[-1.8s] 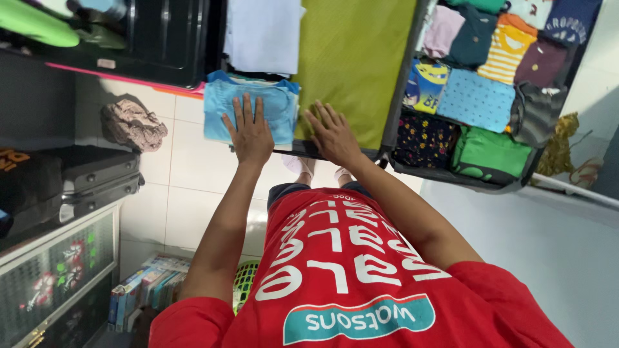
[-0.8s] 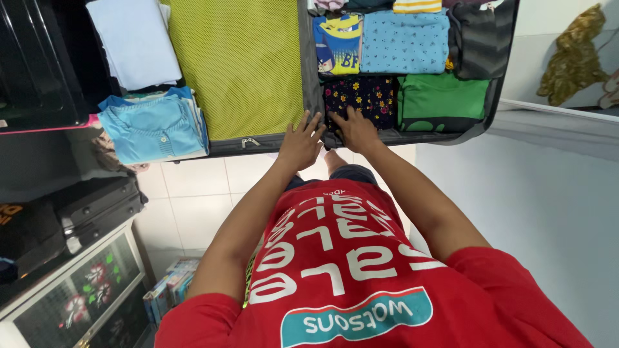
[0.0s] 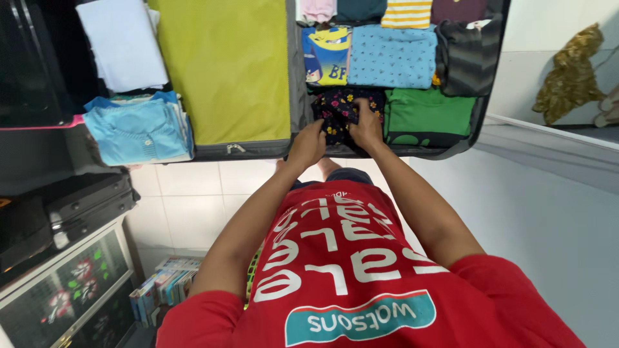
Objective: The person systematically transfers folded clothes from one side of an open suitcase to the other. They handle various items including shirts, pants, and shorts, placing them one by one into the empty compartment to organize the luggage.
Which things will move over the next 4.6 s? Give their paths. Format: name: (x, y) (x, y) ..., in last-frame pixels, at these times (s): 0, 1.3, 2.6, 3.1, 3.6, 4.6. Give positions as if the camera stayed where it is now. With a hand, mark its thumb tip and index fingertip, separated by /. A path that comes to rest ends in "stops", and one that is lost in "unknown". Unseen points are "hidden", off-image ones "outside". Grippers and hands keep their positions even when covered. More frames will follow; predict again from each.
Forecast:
dark floral folded garment: (346, 116) (363, 109) (252, 122) (168, 133) (139, 133) (132, 136)
left hand: (323, 132)/(321, 119) (355, 113)/(349, 107) (236, 126)/(234, 109) (146, 139)/(136, 122) (113, 139)/(96, 125) (153, 134)/(131, 112)
right hand: (351, 122)/(355, 106) (355, 143)/(352, 115) (287, 116)/(283, 98) (208, 136)/(204, 113) (181, 140)/(181, 119) (158, 148)/(142, 121)

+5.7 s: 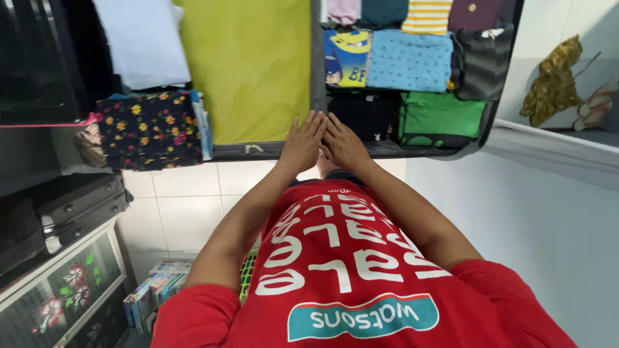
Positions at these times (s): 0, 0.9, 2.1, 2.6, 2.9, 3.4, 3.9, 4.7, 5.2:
black folded shirt with small white logo: (363, 116) (351, 120) (351, 119) (349, 120) (351, 118) (355, 107) (320, 100) (243, 121) (128, 122)
left hand: (317, 148)/(324, 119) (333, 144)/(327, 127) (334, 138)/(333, 130) (331, 141)/(331, 132) (333, 139)/(333, 134) (341, 124)/(357, 137) (300, 101)/(315, 94) (216, 111)/(218, 101) (99, 117)/(86, 106)
right hand: (321, 146)/(319, 122) (358, 133)/(369, 122) (362, 132)/(375, 121) (361, 126)/(380, 112) (362, 123)/(368, 108) (350, 111)/(353, 96) (337, 120)/(339, 98) (282, 134)/(263, 106) (174, 143)/(146, 111)

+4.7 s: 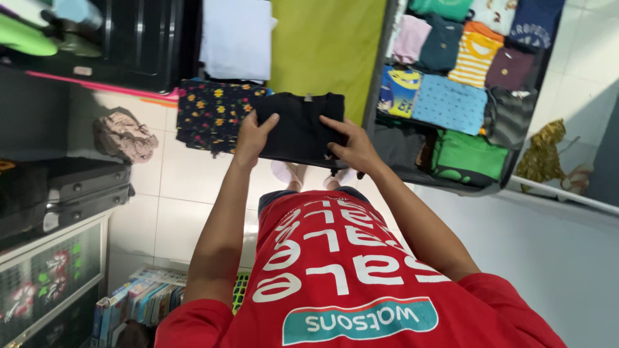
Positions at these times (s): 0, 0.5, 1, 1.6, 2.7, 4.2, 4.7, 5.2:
black folded shirt with small white logo: (300, 129) (208, 107) (226, 120) (213, 125) stops
green folded shirt: (468, 158) (468, 158) (468, 158) (468, 158) (468, 158) (474, 164) (442, 167) (424, 174)
left hand: (277, 116)/(278, 108) (179, 98)/(167, 86) (199, 117)/(176, 93) (248, 120)/(240, 96) (330, 133)/(325, 104) (419, 166)/(407, 165) (411, 166)/(407, 159) (409, 171)/(403, 156)
right hand: (332, 147)/(322, 119) (246, 135)/(233, 101) (256, 151)/(251, 119) (257, 148)/(251, 115) (346, 164)/(349, 142) (439, 179)/(442, 170) (421, 190)/(425, 177) (452, 163)/(444, 160)

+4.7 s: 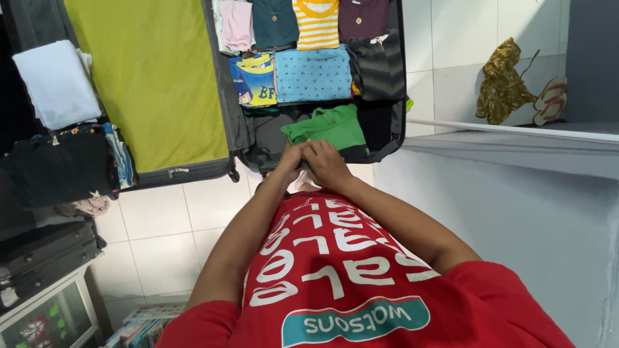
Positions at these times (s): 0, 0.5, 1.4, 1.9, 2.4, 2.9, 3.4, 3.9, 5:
green folded shirt: (327, 133) (320, 145) (178, 141) (175, 141) (175, 148) stops
plain black folded garment: (379, 124) (379, 124) (379, 124) (379, 124) (379, 124) (379, 124) (379, 124) (352, 133) (361, 127)
left hand: (310, 140)/(309, 134) (298, 148)/(295, 133) (147, 145)/(129, 134) (167, 153)/(137, 123) (196, 155)/(185, 128) (199, 151)/(190, 124) (268, 164)/(264, 145) (312, 164)/(309, 159) (335, 131)/(341, 126)
right hand: (307, 165)/(303, 150) (350, 124)/(348, 123) (201, 133)/(205, 124) (208, 138)/(216, 106) (201, 159)/(185, 136) (226, 161)/(207, 137) (294, 157)/(296, 144) (357, 139)/(357, 126) (367, 138)/(361, 122)

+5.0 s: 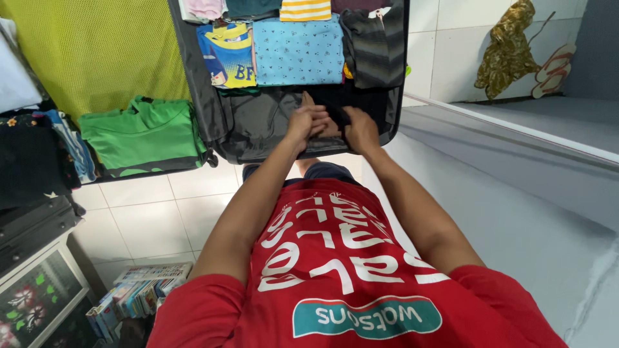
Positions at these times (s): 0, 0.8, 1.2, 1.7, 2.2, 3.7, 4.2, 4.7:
plain black folded garment: (346, 108) (334, 113) (319, 121) (272, 129) (185, 126) (127, 115) (122, 124) (111, 128)
left hand: (316, 113)/(323, 108) (315, 127)/(317, 118) (296, 137)/(294, 124) (253, 146)/(261, 129) (162, 142)/(171, 123) (91, 127)/(28, 96) (111, 127)/(62, 92) (145, 137)/(129, 108)
right hand: (349, 125)/(343, 108) (319, 150)/(322, 134) (340, 119)/(353, 117) (297, 119)/(287, 119) (212, 116)/(216, 93) (181, 116)/(184, 79) (159, 122)/(151, 81) (151, 151)/(131, 116)

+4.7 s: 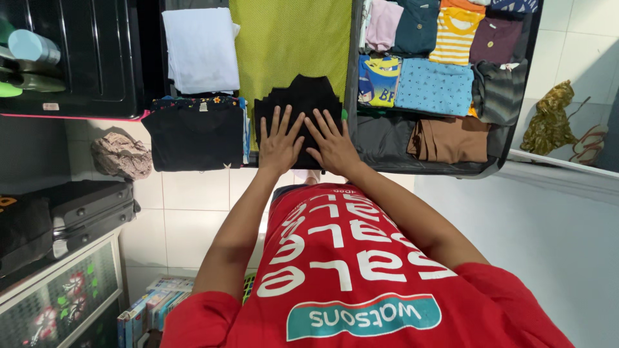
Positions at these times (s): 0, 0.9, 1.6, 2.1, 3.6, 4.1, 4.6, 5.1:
brown folded garment: (449, 140) (449, 140) (422, 140) (423, 142) (411, 153) (400, 148) (402, 142) (385, 102)
left hand: (304, 138)/(303, 112) (292, 134)/(294, 109) (385, 166)/(386, 160) (393, 163)/(390, 158) (408, 148)/(408, 149) (408, 152)/(399, 137) (417, 150)/(407, 127) (386, 111)/(383, 100)
right hand: (307, 151)/(306, 118) (336, 154)/(339, 125) (396, 159)/(397, 148) (420, 155)/(418, 146) (434, 173)/(439, 142) (437, 160)/(426, 143) (445, 129)/(414, 135) (407, 117)/(389, 131)

